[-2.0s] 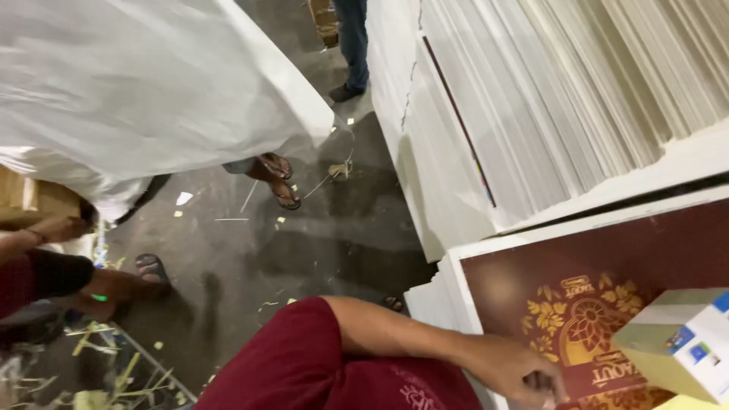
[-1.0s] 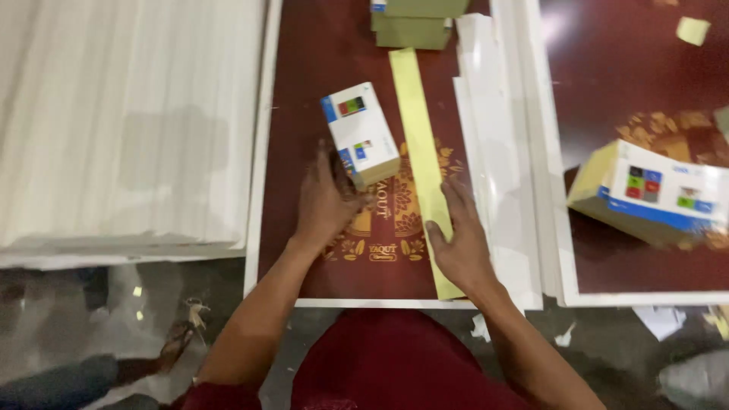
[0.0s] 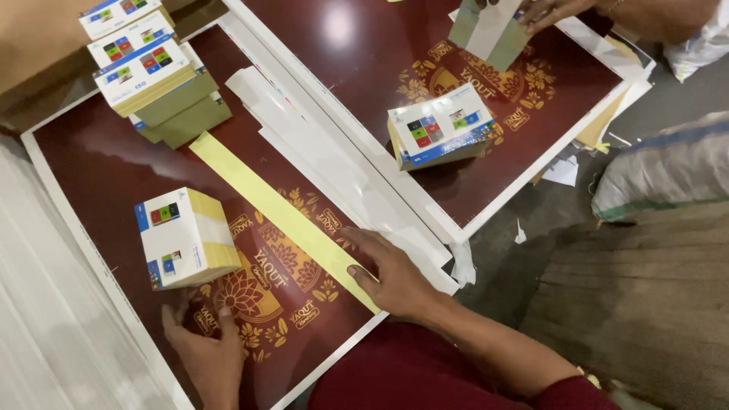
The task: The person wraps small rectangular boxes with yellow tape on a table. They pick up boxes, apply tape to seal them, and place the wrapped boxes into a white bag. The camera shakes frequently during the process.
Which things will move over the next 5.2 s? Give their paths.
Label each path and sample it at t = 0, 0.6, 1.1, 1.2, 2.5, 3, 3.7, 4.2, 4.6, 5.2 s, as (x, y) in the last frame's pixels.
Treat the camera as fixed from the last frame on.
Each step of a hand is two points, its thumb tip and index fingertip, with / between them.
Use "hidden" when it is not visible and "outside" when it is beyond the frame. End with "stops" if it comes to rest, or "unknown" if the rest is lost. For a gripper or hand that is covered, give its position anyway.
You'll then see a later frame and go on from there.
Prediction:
banded bundle of printed cards: (187, 239) (187, 239) (187, 239) (187, 239) (199, 239) (207, 230) (178, 238) stops
long yellow paper strip: (285, 216) (305, 218) (305, 218) (305, 218) (305, 218) (305, 218) (305, 218) (302, 224) (305, 209) (296, 214)
left hand: (228, 309)/(164, 307) (332, 241)/(329, 229) (454, 172)/(413, 124) (450, 170)/(413, 122) (257, 255)/(150, 297) (252, 253)/(152, 294) (210, 279)/(115, 302) (311, 263)/(284, 237) (309, 238)/(290, 218) (295, 229)/(263, 207)
right hand: (351, 271)/(343, 231) (503, 209)/(511, 186) (515, 161)/(547, 113) (508, 158)/(534, 115) unknown

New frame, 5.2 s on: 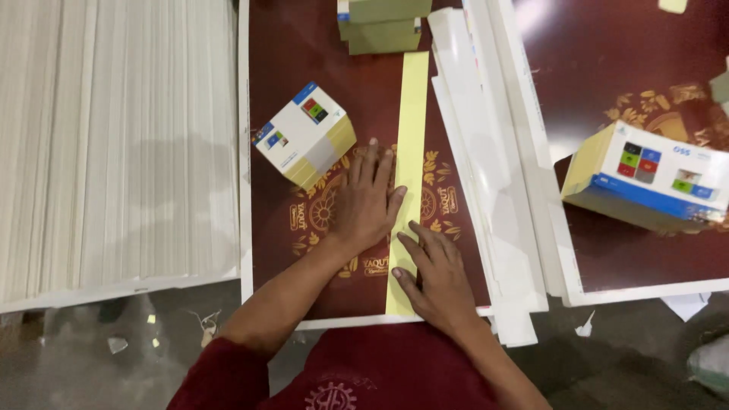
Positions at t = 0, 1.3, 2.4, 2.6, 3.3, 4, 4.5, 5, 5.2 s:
left hand: (404, 189)/(388, 153) (403, 164)/(409, 137) (400, 164)/(402, 136) (400, 161)/(399, 133) outside outside outside outside outside
right hand: (395, 272)/(401, 237) (395, 249)/(402, 216) (396, 249)/(401, 218) (403, 243)/(407, 213) (411, 237)/(423, 207) (414, 241)/(427, 212) stops

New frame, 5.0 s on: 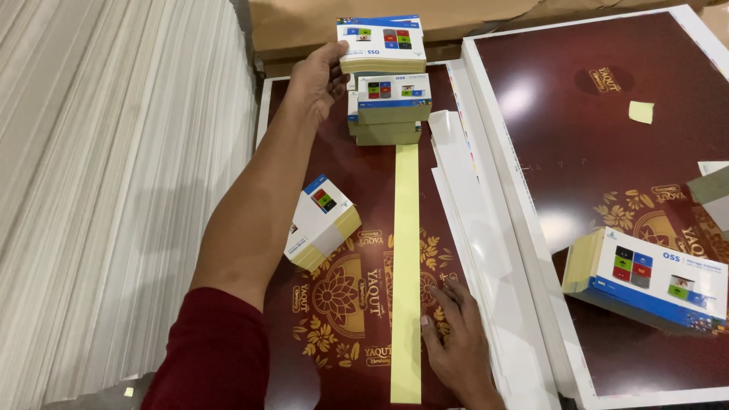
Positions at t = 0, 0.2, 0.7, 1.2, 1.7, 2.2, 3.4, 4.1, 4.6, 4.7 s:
thin stack of printed OSS cards: (382, 47) (383, 48) (381, 51) (400, 56) (494, 255) (476, 285) (417, 280) (422, 274) (425, 290) (429, 291)
left hand: (343, 44)/(347, 54) (345, 45)/(348, 55) (342, 50)/(345, 59) (352, 63)/(362, 69) (423, 233)/(426, 216) (411, 288)/(405, 268) (383, 277)/(399, 272) (395, 268)/(402, 266) (394, 274)/(408, 274) (393, 275)/(410, 276)
right hand: (425, 319)/(434, 289) (426, 320)/(436, 289) (427, 317)/(437, 287) (438, 311)/(452, 275) (506, 271)/(540, 246) (492, 300)/(513, 277) (459, 272)/(433, 258) (447, 276)/(450, 250) (461, 293)/(446, 275) (464, 293)/(451, 275)

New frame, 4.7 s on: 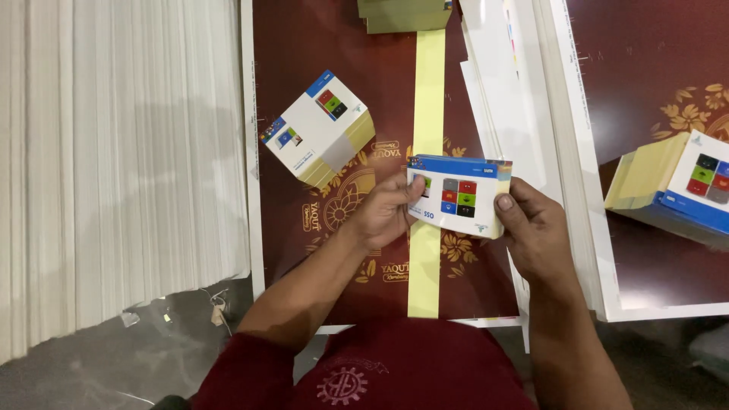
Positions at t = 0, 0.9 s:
thin stack of printed OSS cards: (458, 196) (448, 218)
left hand: (418, 179)/(435, 181) (408, 200)/(432, 188)
right hand: (500, 198)/(484, 180) (498, 215)/(474, 209)

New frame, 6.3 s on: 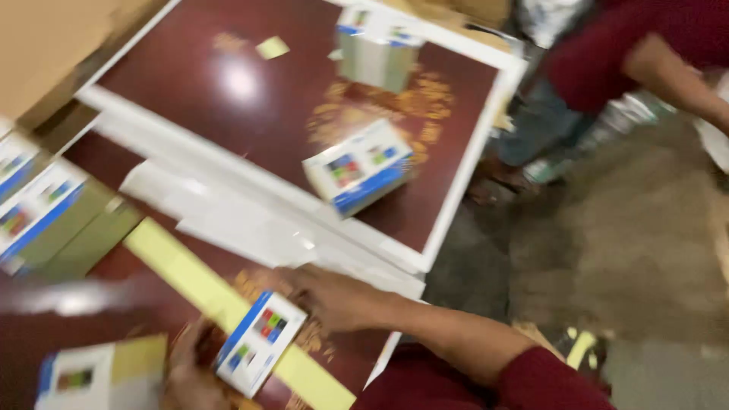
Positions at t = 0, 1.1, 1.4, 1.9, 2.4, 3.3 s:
thin stack of printed OSS cards: (260, 343) (260, 343) (260, 343) (260, 323) stops
right hand: (302, 305)/(278, 266) (302, 285)/(270, 265) (303, 286)/(271, 265) (306, 284)/(275, 264) (296, 301)/(284, 276) (305, 302)/(289, 283)

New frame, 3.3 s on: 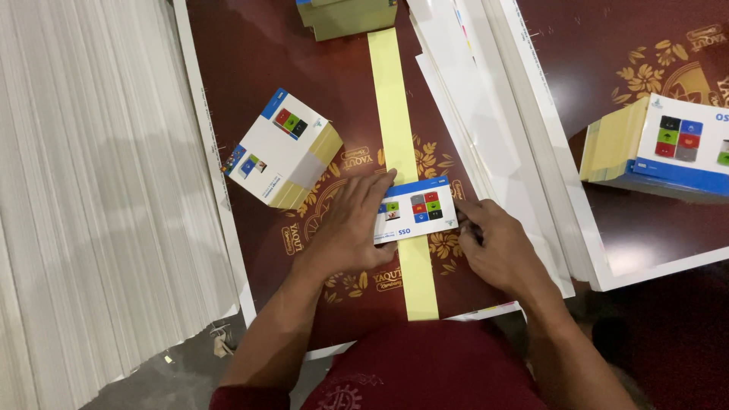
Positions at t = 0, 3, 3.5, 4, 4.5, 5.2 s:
thin stack of printed OSS cards: (411, 210) (405, 219) (430, 233) stops
left hand: (390, 253)/(389, 174) (349, 213)/(345, 185) (385, 214)/(386, 189) (431, 234)/(423, 202) (426, 172)/(421, 135) (466, 27)/outside
right hand: (465, 230)/(458, 201) (470, 263)/(464, 224) (479, 248)/(471, 217) (480, 248)/(473, 220) (463, 244)/(464, 201) (486, 264)/(476, 233)

